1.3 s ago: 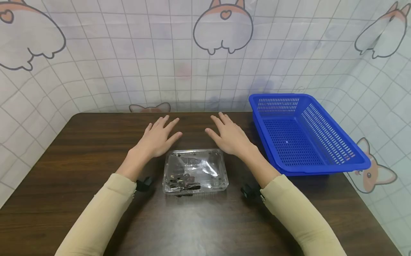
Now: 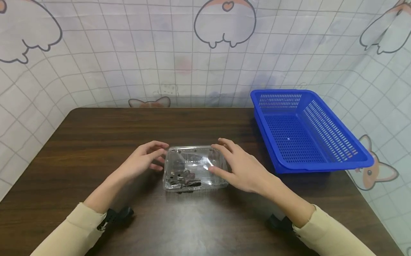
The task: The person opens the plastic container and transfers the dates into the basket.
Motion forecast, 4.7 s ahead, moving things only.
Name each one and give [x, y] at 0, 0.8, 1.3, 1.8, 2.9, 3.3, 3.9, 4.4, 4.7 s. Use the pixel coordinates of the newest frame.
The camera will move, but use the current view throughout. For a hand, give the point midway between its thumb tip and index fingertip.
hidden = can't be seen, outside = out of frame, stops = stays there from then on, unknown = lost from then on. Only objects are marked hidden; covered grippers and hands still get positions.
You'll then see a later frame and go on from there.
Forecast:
clear plastic clamshell container: [196, 169] [197, 169] [198, 168] [199, 167] [199, 166] [199, 165] [199, 160] stops
left hand: [167, 148] [170, 157] [173, 156] stops
right hand: [209, 156] [210, 171] [211, 168] [213, 169] [221, 156] [223, 141] [225, 126] stops

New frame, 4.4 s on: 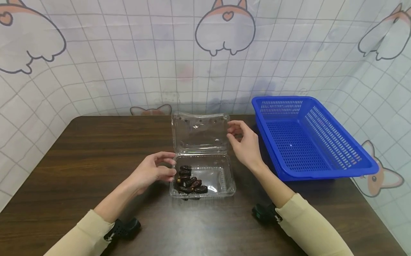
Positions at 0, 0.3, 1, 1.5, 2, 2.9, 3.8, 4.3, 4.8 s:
right hand: [226, 129] [225, 130] [224, 134] [224, 138] [223, 136] [210, 145] [198, 164] [196, 175] [196, 180]

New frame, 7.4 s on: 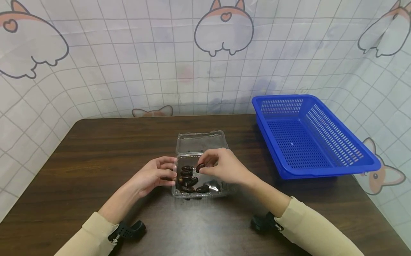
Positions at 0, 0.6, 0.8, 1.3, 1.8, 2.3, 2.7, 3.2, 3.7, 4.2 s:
dark brown date: [200, 168] [218, 155] [221, 155] [229, 151] [242, 145] [258, 137] [265, 137] [272, 136] [279, 136] [288, 137]
right hand: [199, 167] [217, 155] [220, 155] [226, 150] [240, 145] [254, 136] [263, 133] [269, 134] [275, 133] [284, 135]

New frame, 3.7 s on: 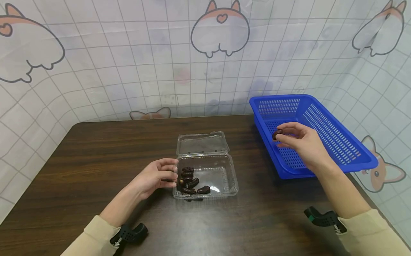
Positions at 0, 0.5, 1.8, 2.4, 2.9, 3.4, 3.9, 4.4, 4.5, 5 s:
dark brown date: [277, 135] [285, 136] [290, 153] hidden hidden hidden hidden hidden hidden hidden
right hand: [273, 133] [281, 134] [285, 152] [282, 155] [281, 145] [272, 132] [246, 132] [220, 152] [216, 158] [206, 179]

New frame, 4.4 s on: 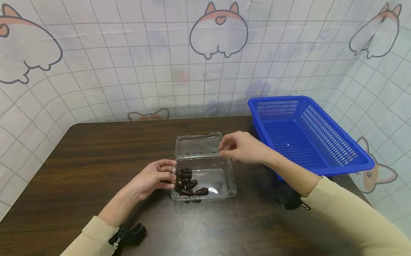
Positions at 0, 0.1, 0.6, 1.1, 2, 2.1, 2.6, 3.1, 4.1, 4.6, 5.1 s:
dark brown date: [202, 191] [202, 191] [202, 191] [201, 192] [201, 190] [201, 188] [200, 183] [202, 177] [208, 164] [216, 153] [223, 148]
right hand: [219, 153] [214, 159] [205, 181] [204, 189] [205, 186] [204, 185] [203, 180] [204, 175] [210, 162] [218, 151] [227, 148]

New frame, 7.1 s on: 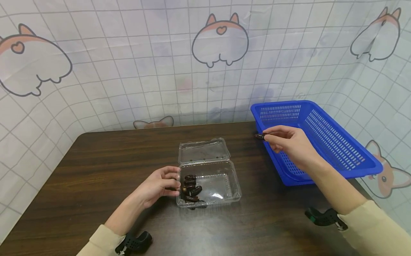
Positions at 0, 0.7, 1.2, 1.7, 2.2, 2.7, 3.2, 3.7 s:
dark brown date: [261, 136] [278, 136] [287, 140] [289, 144] hidden hidden hidden hidden
right hand: [261, 135] [280, 135] [288, 138] [289, 141] [288, 142] [258, 142] [227, 155] [212, 167]

